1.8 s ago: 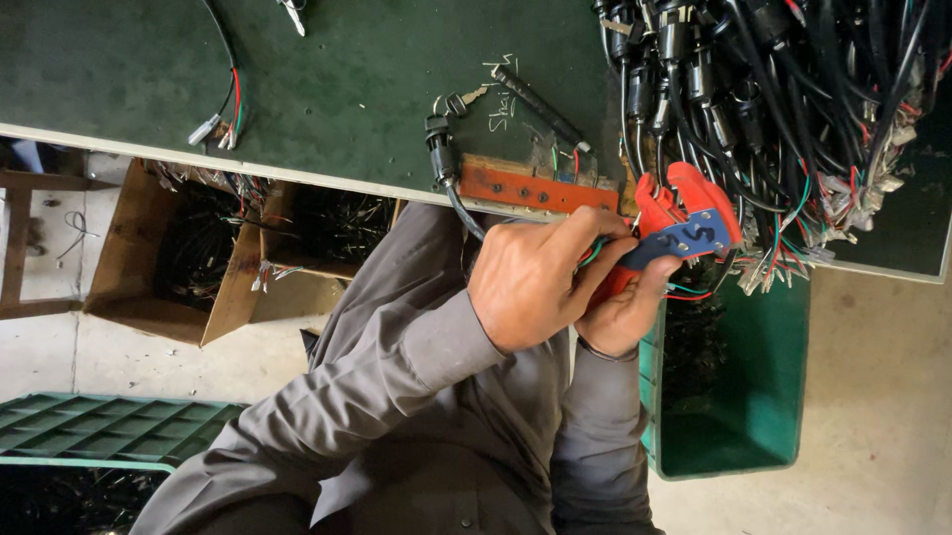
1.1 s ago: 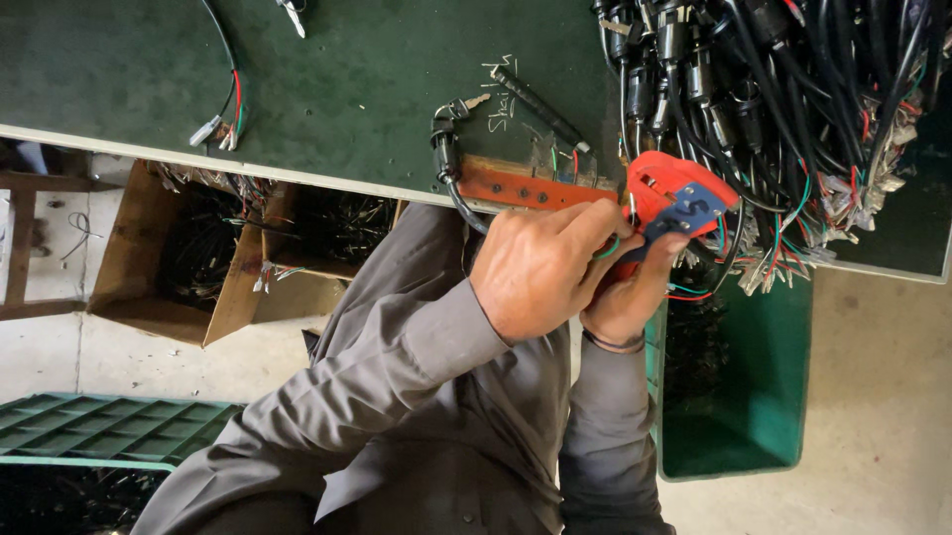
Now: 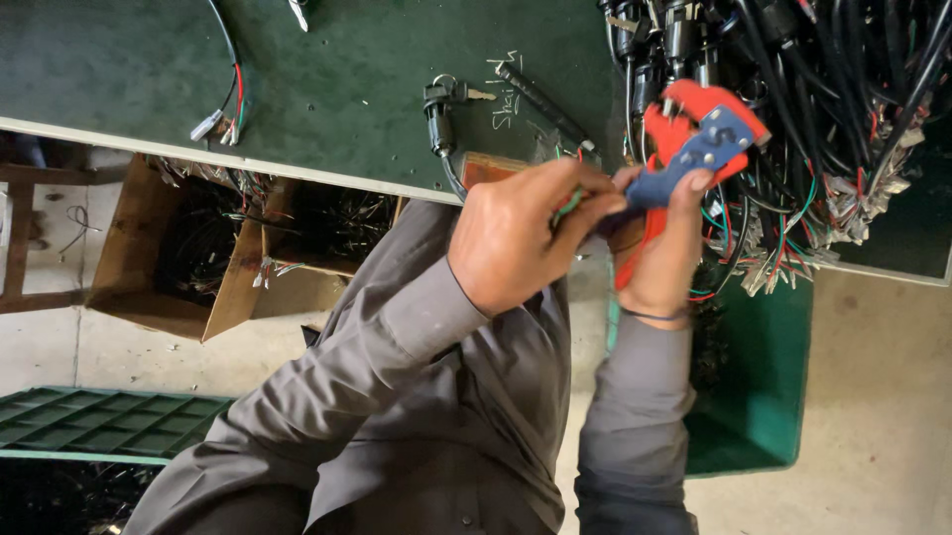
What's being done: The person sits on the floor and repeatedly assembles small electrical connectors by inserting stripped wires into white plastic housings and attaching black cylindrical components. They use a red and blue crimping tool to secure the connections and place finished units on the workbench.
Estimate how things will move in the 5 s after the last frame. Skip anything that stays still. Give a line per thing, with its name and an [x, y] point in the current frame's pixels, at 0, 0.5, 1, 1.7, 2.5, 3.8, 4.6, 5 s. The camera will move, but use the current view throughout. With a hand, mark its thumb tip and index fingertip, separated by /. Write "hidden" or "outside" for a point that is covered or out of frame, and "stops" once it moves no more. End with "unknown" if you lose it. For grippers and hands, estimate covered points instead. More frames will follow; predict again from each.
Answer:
red and blue wire stripper: [681, 166] [649, 237] [650, 248] [643, 281] [628, 294] [665, 270] [640, 296] [616, 309]
black ignition switch with cable: [442, 144] [447, 141] [451, 141] [459, 148] [440, 144] [446, 161] [443, 169] [446, 170]
left hand: [615, 206]/[599, 190] [599, 175]/[586, 169] [607, 207]/[582, 202] [605, 246]/[583, 230] [551, 258]/[556, 242] [553, 311]/[558, 284] [544, 284]/[547, 264] [555, 275]/[557, 260]
right hand: [712, 185]/[640, 171] [681, 253]/[591, 243] [686, 267]/[588, 282] [674, 303]/[584, 314] [632, 313]/[599, 281] [579, 282]/[597, 270] [602, 332]/[582, 304] [590, 350]/[558, 334]

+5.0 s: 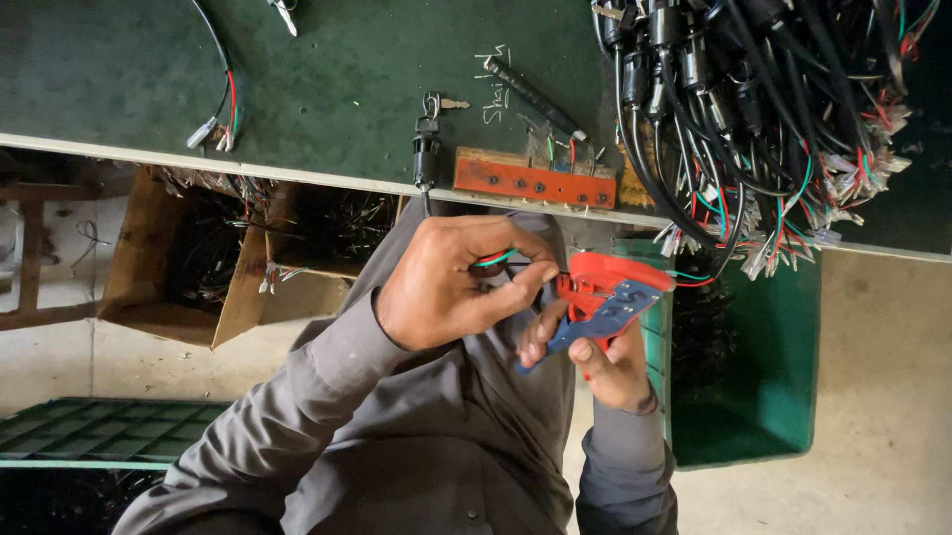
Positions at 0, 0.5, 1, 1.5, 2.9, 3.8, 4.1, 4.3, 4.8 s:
red and blue wire stripper: [607, 308] [621, 303] [664, 172] [585, 93] stops
black ignition switch with cable: [425, 175] [423, 170] [405, 154] [415, 157] hidden hidden hidden hidden hidden
black ignition switch with cable: [223, 52] [223, 52] [223, 52] [223, 52] [223, 52] [223, 52] [207, 12] [227, 25] [532, 388]
left hand: [540, 276]/[541, 261] [545, 278]/[544, 264] [519, 240]/[513, 233] [537, 254]/[531, 253] [387, 292]/[397, 281] [304, 228]/[312, 236] [219, 2]/outside outside/[230, 9] [514, 363]/[507, 340]
right hand: [580, 351]/[550, 335] [596, 311]/[584, 319] [653, 207]/[689, 176] [569, 265]/[571, 247] [487, 293]/[494, 244] [523, 309]/[525, 285] [529, 313]/[528, 290] [545, 317]/[545, 292] [552, 316]/[538, 303]

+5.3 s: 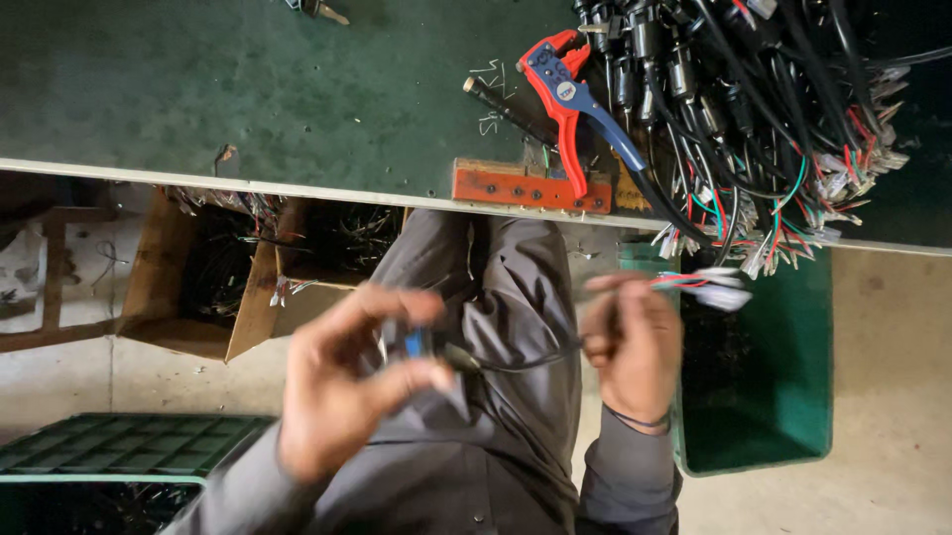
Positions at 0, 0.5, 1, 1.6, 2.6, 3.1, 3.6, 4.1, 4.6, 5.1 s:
black ignition switch with cable: [476, 361] [491, 304] [486, 295] [477, 284] [487, 255] [485, 250] [489, 256] [490, 252] [491, 251] [504, 254]
left hand: [445, 365]/[433, 304] [530, 305]/[531, 293] [523, 289]/[531, 265] [520, 269]/[518, 264] [519, 232]/[522, 229] [514, 222]/[517, 224] [519, 230]/[521, 234] [518, 223]/[520, 230] [524, 222]/[531, 234] [538, 231]/[535, 249]
right hand: [647, 284]/[602, 285] [521, 317]/[508, 324] [546, 286]/[544, 276] [516, 347]/[522, 287] [540, 234]/[547, 244] [543, 228]/[543, 231] [548, 235]/[550, 242] [552, 231]/[554, 237] [563, 233]/[569, 224] [554, 241]/[564, 240]

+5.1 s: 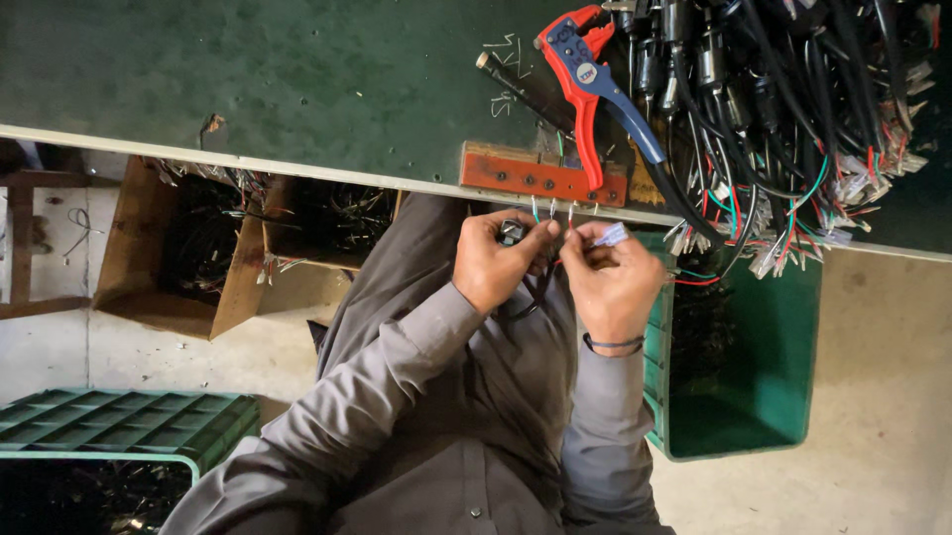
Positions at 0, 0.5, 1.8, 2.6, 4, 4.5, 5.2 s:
black ignition switch with cable: [519, 250] [518, 251] [516, 252] [527, 282] [532, 303] [539, 315] [539, 354]
black-headed keys on ring: hidden hidden hidden hidden [624, 315] [608, 330] [608, 374]
left hand: [553, 225]/[548, 244] [552, 223]/[547, 241] [551, 222]/[544, 239] [552, 362]/[574, 316] [552, 328]/[579, 289] [544, 336]/[573, 298] [572, 393]/[593, 351]
right hand: [569, 235]/[579, 236] [574, 229]/[583, 227] [587, 228]/[573, 251] [563, 222]/[559, 221] [611, 318]/[637, 314] [592, 319]/[614, 325] [578, 235]/[568, 231]

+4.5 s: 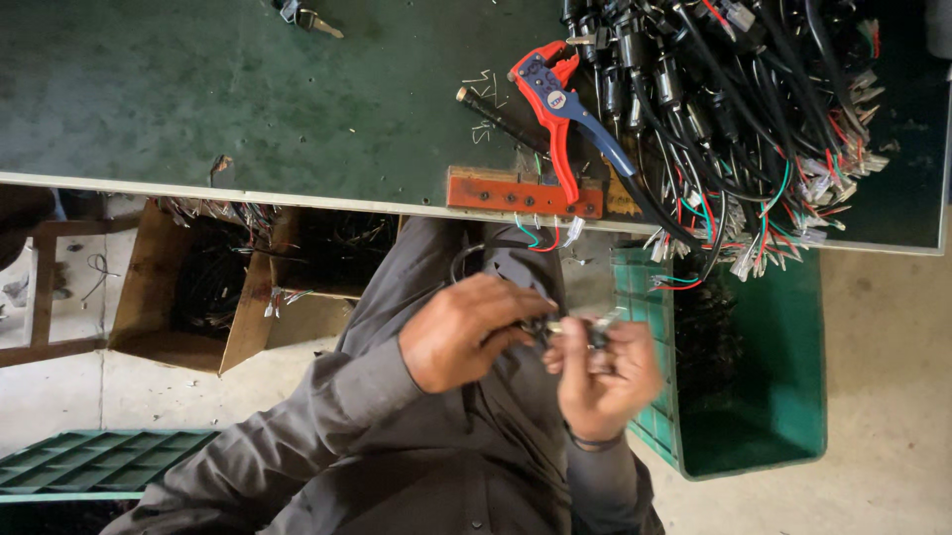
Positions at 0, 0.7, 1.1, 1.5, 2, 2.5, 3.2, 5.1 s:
black ignition switch with cable: [518, 320] [523, 359] [524, 359] [524, 360] [532, 361] [534, 363] [535, 359] hidden
black ignition switch with cable: [293, 12] [293, 12] [293, 12] [293, 12] [293, 12] [293, 12] [293, 12] [517, 334]
black-headed keys on ring: [586, 331] [581, 369] [577, 368] [573, 369] [585, 371] [585, 372] [584, 365] hidden
left hand: [522, 338]/[546, 299] [549, 390]/[563, 346] [551, 393]/[565, 349] [550, 392]/[563, 348] [556, 393]/[569, 349] [558, 398]/[571, 353] [557, 390]/[572, 344] [489, 345]/[502, 314]
right hand: [570, 322]/[592, 326] [558, 245]/[549, 243] [563, 233]/[563, 232] [564, 238]/[568, 235] [564, 236]/[565, 234] [565, 236]/[565, 232] [575, 239]/[563, 237] [674, 280]/[634, 258]

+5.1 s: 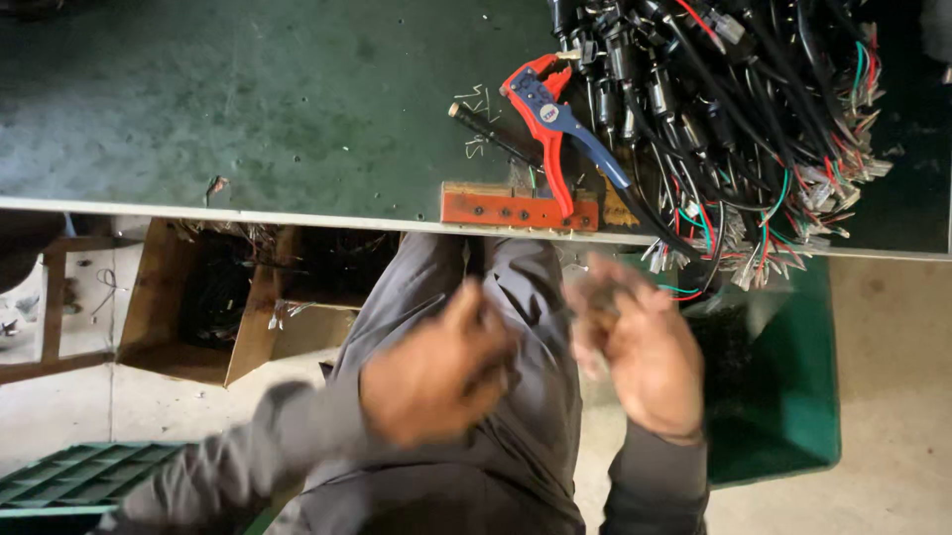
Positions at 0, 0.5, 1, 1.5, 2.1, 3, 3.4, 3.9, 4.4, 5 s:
black ignition switch with cable: [498, 349] [499, 314] [499, 325] [502, 370] [477, 275] [470, 270] [481, 277] stops
left hand: [478, 359]/[490, 328] [537, 327]/[532, 298] [534, 328]/[532, 319] [542, 370]/[542, 364] [502, 256]/[504, 257] [497, 245]/[501, 246] [514, 252]/[515, 270] stops
right hand: [657, 292]/[619, 271] [530, 345]/[516, 347] [563, 331]/[563, 318] [563, 392]/[566, 386] [529, 260]/[538, 260] [548, 262]/[555, 254] [543, 250]/[556, 259] [541, 252]/[551, 258] [557, 254]/[550, 261] [549, 254]/[540, 277]

